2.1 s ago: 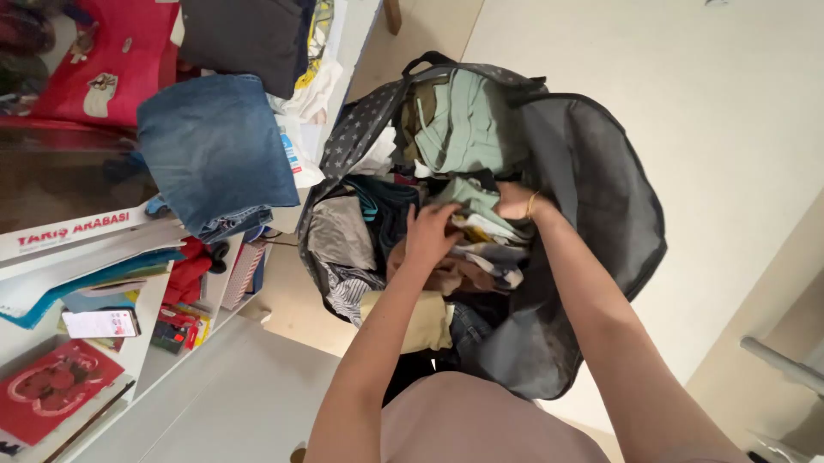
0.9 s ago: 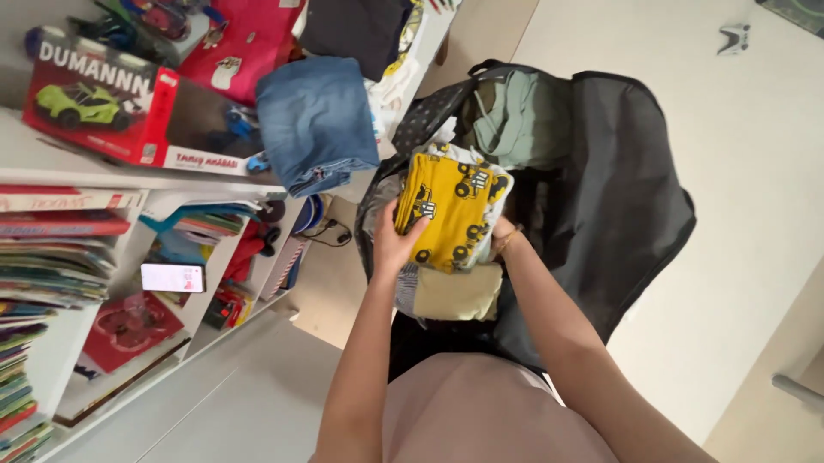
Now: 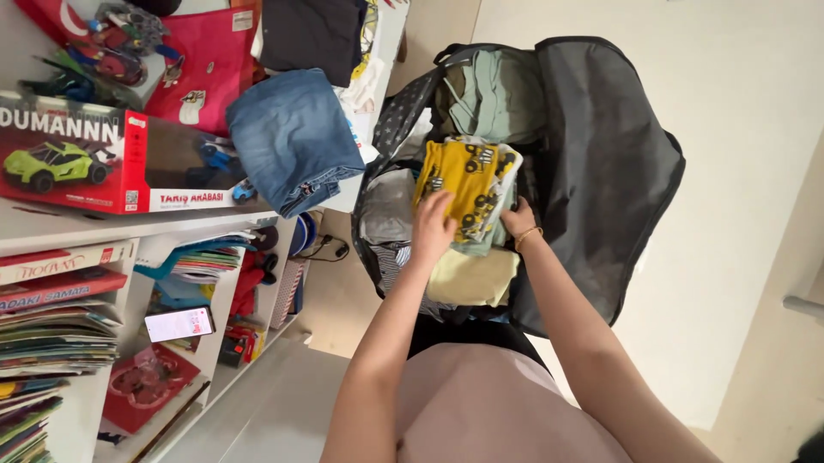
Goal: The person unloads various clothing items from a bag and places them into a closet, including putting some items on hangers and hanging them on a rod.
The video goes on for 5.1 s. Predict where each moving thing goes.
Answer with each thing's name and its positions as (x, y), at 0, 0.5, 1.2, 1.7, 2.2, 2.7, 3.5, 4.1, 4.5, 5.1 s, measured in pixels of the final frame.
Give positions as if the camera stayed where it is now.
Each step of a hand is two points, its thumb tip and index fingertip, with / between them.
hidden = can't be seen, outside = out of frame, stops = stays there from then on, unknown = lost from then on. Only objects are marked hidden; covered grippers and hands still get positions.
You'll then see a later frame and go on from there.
folded yellow and Batman-print clothes: (463, 188) (455, 180) (425, 172) (467, 163) (505, 95) (489, 91) stops
folded green and black clothes stack: (484, 239) (490, 213) (479, 193) (479, 193) (479, 193) (481, 182) (453, 179) (405, 235) (383, 301) (423, 396)
folded pale yellow garment: (471, 278) (471, 278) (471, 278) (471, 278) (471, 278) (471, 278) (471, 278) (471, 275) (469, 279) (503, 279)
left hand: (450, 219)/(455, 194) (478, 206)/(465, 185) (425, 192)/(419, 177) (430, 171)/(435, 172) (454, 80)/(431, 91) (472, 210)/(462, 192) (454, 204)/(430, 192) (401, 248)/(397, 243) (376, 306)/(378, 306) (419, 399)/(419, 384)
right hand: (496, 204)/(516, 198) (490, 205)/(513, 193) (508, 175)/(508, 168) (508, 164)/(489, 167) (520, 116)/(505, 123) (494, 189)/(523, 187) (454, 234)/(456, 192) (482, 265)/(496, 247) (485, 283)/(491, 264) (540, 310)/(534, 295)

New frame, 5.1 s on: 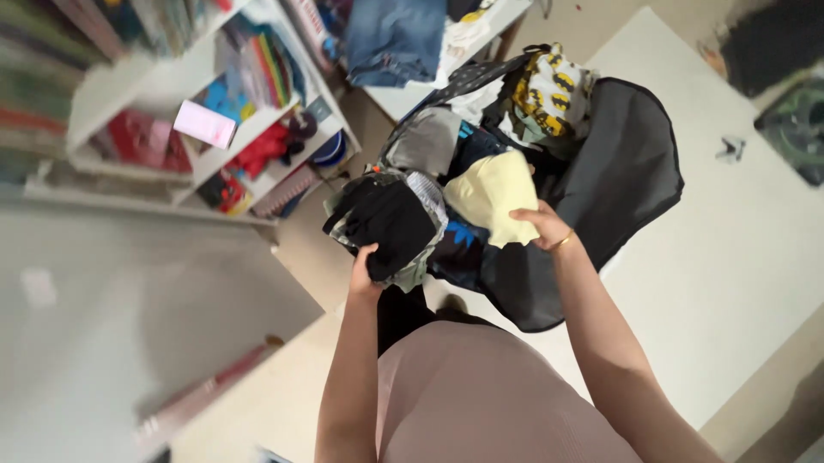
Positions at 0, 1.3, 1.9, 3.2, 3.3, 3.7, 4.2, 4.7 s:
folded green and black clothes stack: (386, 225) outside outside outside outside outside stops
folded pale yellow garment: (493, 197) outside outside outside outside outside hidden hidden
left hand: (375, 242)/(379, 241) outside outside outside outside outside outside outside
right hand: (514, 215)/(514, 207) outside outside outside outside outside outside outside

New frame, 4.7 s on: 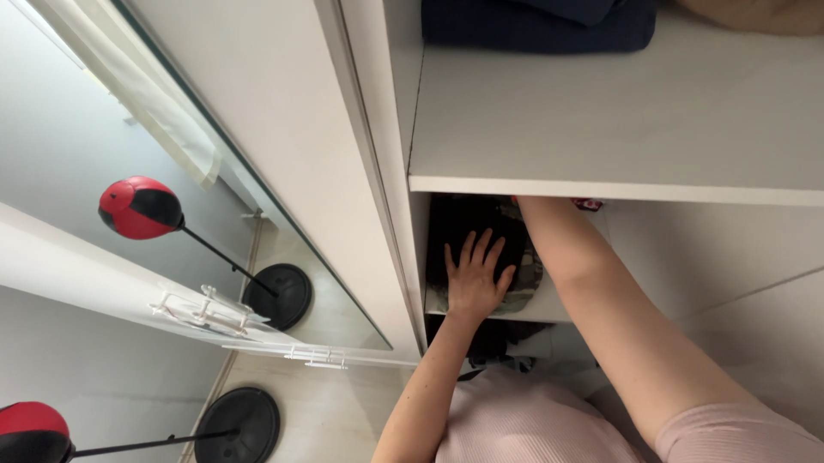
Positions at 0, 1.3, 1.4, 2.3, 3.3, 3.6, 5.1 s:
left hand: (514, 266)/(502, 239) outside outside outside outside outside outside
right hand: (514, 172)/(525, 155) outside outside outside outside outside outside

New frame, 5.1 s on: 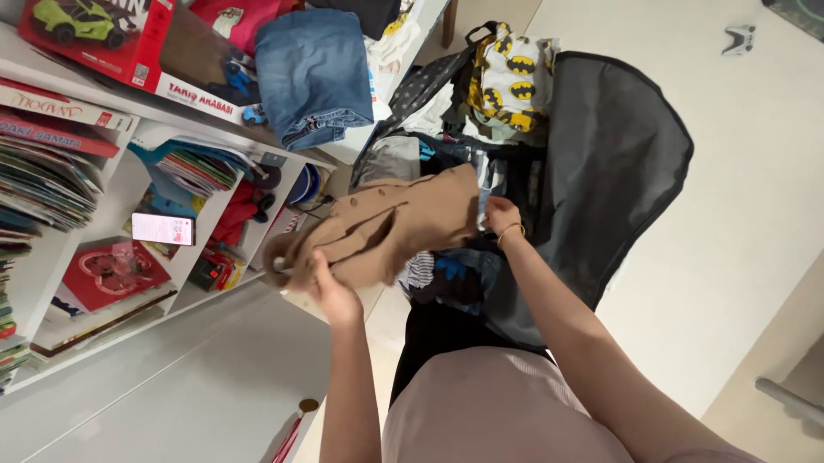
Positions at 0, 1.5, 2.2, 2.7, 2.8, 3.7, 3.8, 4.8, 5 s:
brown garment: (380, 231) (243, 364) outside outside outside outside outside outside outside
blue and white striped shirt: (482, 186) (321, 325) outside outside outside outside outside outside outside
left hand: (316, 227)/(308, 238) (307, 327)/(311, 321) outside outside outside outside outside outside outside
right hand: (486, 206)/(489, 200) (359, 348)/(337, 329) (362, 434)/(358, 432) outside outside outside outside outside outside

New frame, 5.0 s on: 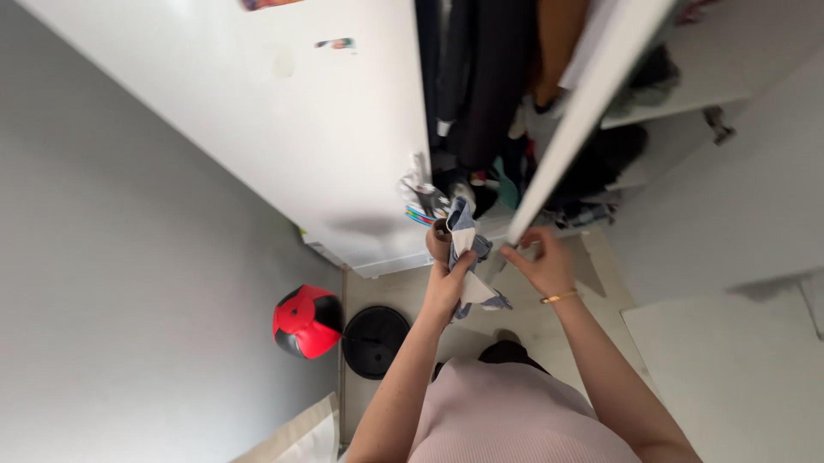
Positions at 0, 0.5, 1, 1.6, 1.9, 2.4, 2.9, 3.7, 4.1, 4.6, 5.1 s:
brown garment: (439, 244) (489, 252) (471, 230) (470, 229) (500, 293) (406, 263) (371, 275) (381, 243) (346, 211) outside outside
blue and white striped shirt: (474, 260) (530, 271) (508, 241) (504, 226) (511, 273) (438, 256) (407, 272) (418, 271) (403, 256) (337, 66) (314, 72)
mirrored wardrobe door: (592, 109) (777, 165) outside stops
white wardrobe door with stickers: (296, 116) (296, 116) (296, 116) (347, 115) (326, 151) (100, 248) (46, 275) (101, 207) stops
left hand: (472, 259)/(457, 239) (516, 253)/(517, 247) (504, 240)/(492, 228) (505, 222)/(474, 214) (498, 245)/(481, 234) (443, 261)/(428, 259) (408, 280)/(399, 275) (412, 266)/(383, 242) (384, 204)/(336, 174) outside outside
right hand: (502, 253)/(524, 239) (715, 265)/(768, 262) (509, 136)/(503, 120) (417, 97)/(421, 83) (396, 214)/(403, 189) (269, 345)/(278, 317) (244, 372)/(219, 358) (402, 264)/(409, 240) (382, 197)/(387, 188) outside outside

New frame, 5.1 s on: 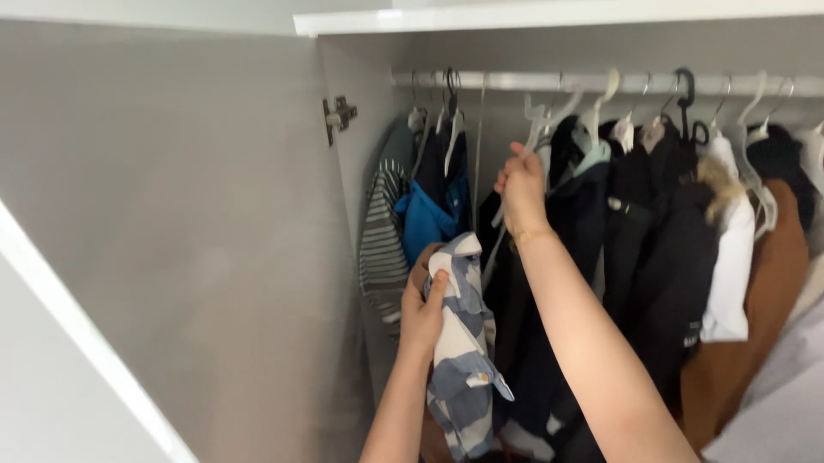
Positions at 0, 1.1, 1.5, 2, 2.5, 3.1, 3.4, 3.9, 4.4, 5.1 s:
brown garment: (424, 268) outside outside outside outside outside outside outside outside outside
blue and white striped shirt: (461, 347) outside outside outside outside outside outside outside outside outside
white plastic hanger: (534, 141) outside outside outside outside outside outside outside outside outside
left hand: (447, 266)/(431, 249) outside outside outside outside outside outside outside outside outside
right hand: (511, 164)/(513, 146) outside outside outside outside outside outside outside outside outside

